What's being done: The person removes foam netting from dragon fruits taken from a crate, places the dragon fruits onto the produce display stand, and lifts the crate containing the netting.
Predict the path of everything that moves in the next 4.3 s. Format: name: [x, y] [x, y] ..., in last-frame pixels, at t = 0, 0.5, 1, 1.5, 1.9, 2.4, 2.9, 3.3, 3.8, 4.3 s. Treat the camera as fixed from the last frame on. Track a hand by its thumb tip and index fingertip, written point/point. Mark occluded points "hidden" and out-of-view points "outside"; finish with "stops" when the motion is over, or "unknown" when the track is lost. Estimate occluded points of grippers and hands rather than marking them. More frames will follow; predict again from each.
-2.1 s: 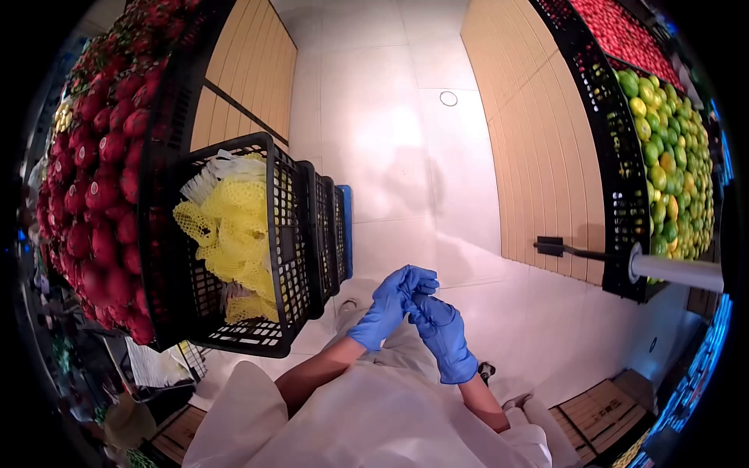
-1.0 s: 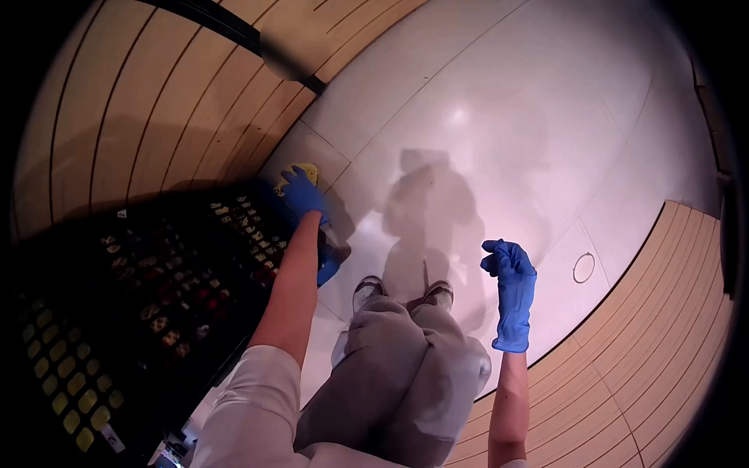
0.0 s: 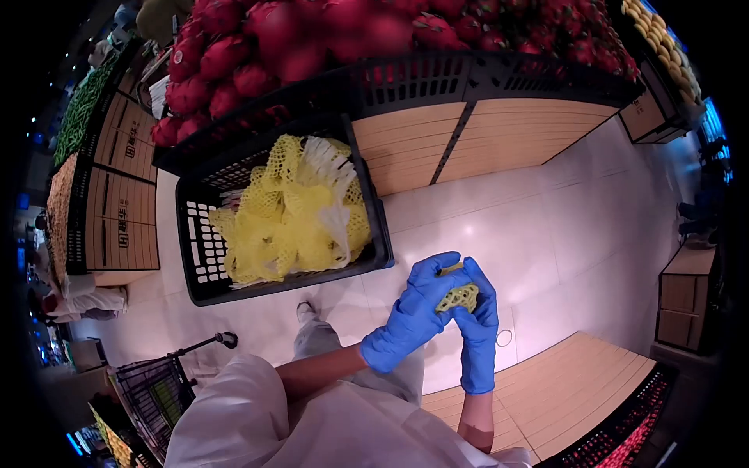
yellow foam net: [458, 294] [216, 231] [242, 236] hidden hidden hidden hidden hidden hidden hidden
dragon fruit: hidden hidden hidden hidden [215, 209] [240, 223] [241, 221] [206, 211] [194, 210] [163, 182]
yellow foam net: hidden hidden hidden hidden [215, 218] [240, 230] [240, 231] [210, 225] [204, 206] [210, 247]
white shredded paper padding: [331, 170] [331, 170] [331, 170] [230, 234] [262, 195] [274, 191] [276, 199] [240, 237] stops
left hand: [451, 303]/[464, 275] [204, 223]/[208, 211] [240, 195]/[239, 195] [254, 211]/[258, 208] [247, 177]/[253, 181] [252, 220]/[259, 213] [249, 219]/[257, 216] [195, 225]/[224, 200] [195, 229]/[214, 189] [167, 209]/[196, 164]
right hand: [455, 302]/[473, 270] [271, 184]/[262, 153] [229, 227]/[234, 203] [220, 241]/[227, 230] [249, 212]/[255, 192] [258, 203]/[269, 187] [235, 215]/[248, 194] [207, 216]/[221, 207] [214, 221]/[224, 216] [251, 244]/[258, 239]

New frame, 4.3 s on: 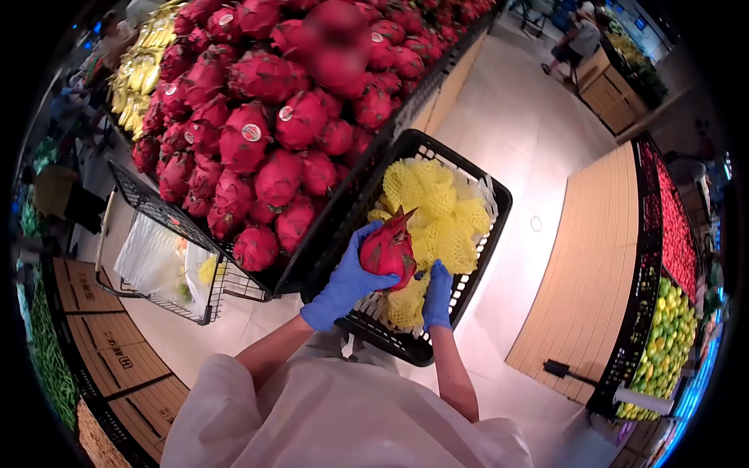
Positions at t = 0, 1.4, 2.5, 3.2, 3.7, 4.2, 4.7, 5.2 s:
dragon fruit: [387, 253] [135, 126] hidden hidden hidden hidden hidden hidden
white shredded paper padding: [374, 307] [374, 307] [374, 307] [374, 307] [383, 288] [395, 239] [400, 236] [393, 231]
left hand: [400, 280]/[378, 226] [151, 126]/[130, 115] [342, 293]/[348, 277] [364, 275]/[363, 284] [375, 261]/[383, 272] [388, 280]/[378, 268] [374, 259]/[382, 252] [384, 282]/[377, 247]
right hand: [437, 264]/[431, 261] [395, 198]/[405, 196] [401, 222]/[406, 209] [385, 281]/[383, 269] [376, 292]/[392, 260] [408, 226]/[404, 208] stops

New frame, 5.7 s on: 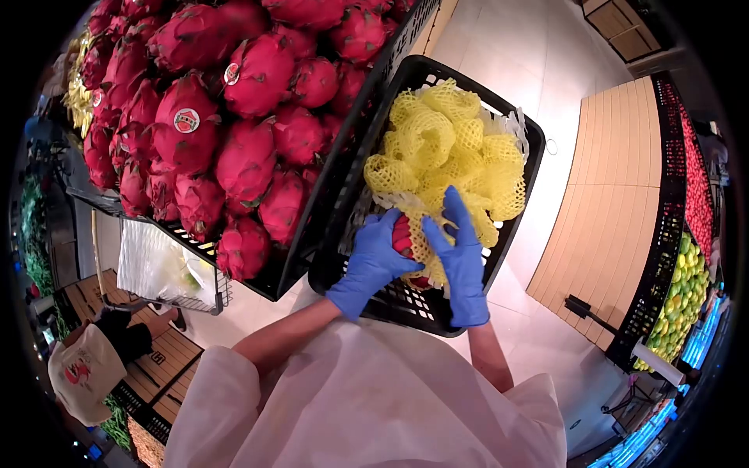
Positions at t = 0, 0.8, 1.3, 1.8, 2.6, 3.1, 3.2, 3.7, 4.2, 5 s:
dragon fruit: [404, 238] [389, 249] [289, 237] [149, 22] outside [151, 14] stops
yellow foam net: [427, 243] [452, 242] [408, 270] [412, 261] [425, 259] [425, 259] hidden hidden hidden hidden
white shredded paper padding: hidden hidden hidden hidden hidden [360, 330] [398, 301] [430, 274] [444, 224] [446, 234]
left hand: [415, 267]/[397, 211] [390, 299]/[361, 221] [196, 281]/[214, 215] unknown
right hand: [426, 226]/[451, 195] [482, 214]/[468, 216] [373, 241]/[382, 218] [381, 192]/[384, 185] [423, 213]/[424, 204] [452, 256]/[458, 260] [414, 277]/[427, 279] [422, 220]/[424, 211] [416, 281]/[423, 260] [408, 279]/[421, 251]

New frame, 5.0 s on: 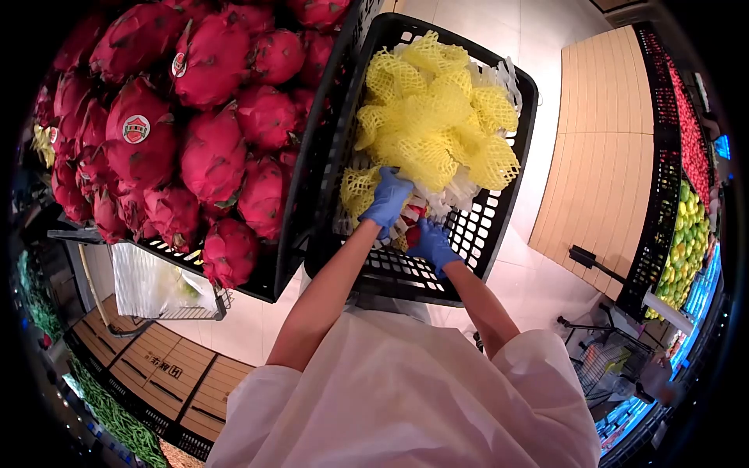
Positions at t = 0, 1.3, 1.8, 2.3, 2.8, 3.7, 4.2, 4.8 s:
dragon fruit: [415, 236] [412, 220] [434, 217] [507, 221] [470, 204] [74, 183] [79, 190] [79, 190]
yellow foam net: [399, 239] [388, 231] [404, 219] [406, 179] hidden hidden hidden hidden
white shredded paper padding: [445, 199] [461, 195] stops
left hand: [411, 183]/[393, 172] [368, 192]/[365, 188] [385, 182]/[390, 181] [375, 192]/[375, 191] [462, 278]/[421, 158] [61, 190]/[55, 189] [79, 203]/[45, 194] [341, 311]/[352, 286]
right hand: [410, 250]/[419, 219] [399, 233]/[417, 206] [436, 215]/[442, 193] [542, 224]/[504, 193] [526, 216]/[488, 174] [102, 213]/[111, 205] [130, 201]/[144, 194] [432, 248]/[431, 246]

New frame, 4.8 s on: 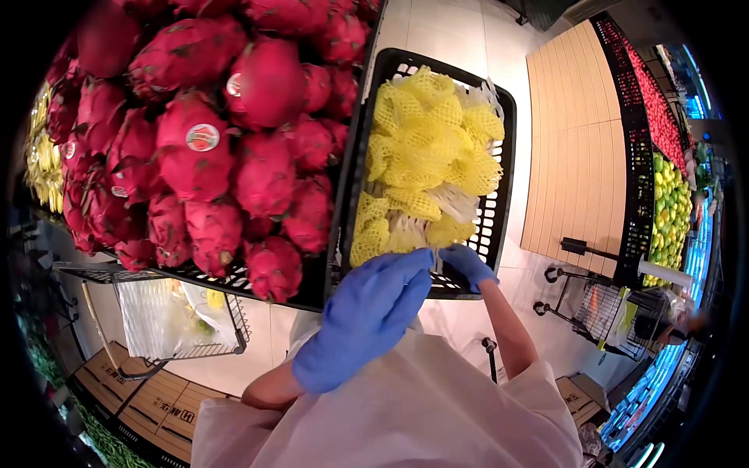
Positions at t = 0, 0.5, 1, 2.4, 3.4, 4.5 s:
dragon fruit: hidden [424, 222] [401, 224] [429, 238] [484, 211] hidden
yellow foam net: hidden [427, 235] hidden [407, 244] [425, 225] hidden
white shredded paper padding: [433, 216] [439, 186] [441, 191] [450, 196] hidden hidden
left hand: [418, 281]/[425, 259] [425, 200]/[421, 190] [408, 194]/[406, 182] [399, 223]/[405, 215] [399, 225]/[395, 215] unknown
right hand: [444, 253]/[442, 252] [433, 191]/[435, 189] [400, 234]/[398, 205] [429, 262]/[432, 215] [511, 208]/[491, 192] unknown

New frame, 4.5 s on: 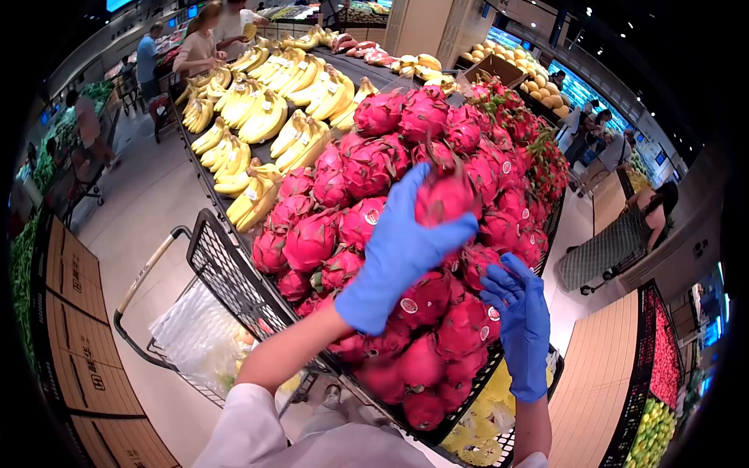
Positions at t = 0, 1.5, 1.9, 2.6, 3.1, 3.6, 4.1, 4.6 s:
dragon fruit: [445, 199] hidden hidden [408, 169] stops
dragon fruit: hidden [500, 420] [498, 415] hidden hidden hidden [499, 428] [533, 431]
white shredded paper padding: hidden [497, 412] [464, 404] [460, 409] [463, 413] [483, 406] stops
left hand: [473, 225]/[424, 168] [500, 430]/[497, 424] [460, 400]/[460, 389] [482, 418]/[480, 412] [474, 435]/[469, 435] [496, 414]/[486, 411] [499, 412]/[492, 418] [468, 416]/[467, 411]
right hand: [543, 282]/[512, 259] [461, 419]/[470, 411] [479, 425]/[483, 419] [468, 426]/[471, 413] [466, 433]/[467, 416] [473, 427]/[479, 415] [492, 422]/[495, 417] [547, 430]/[533, 420]

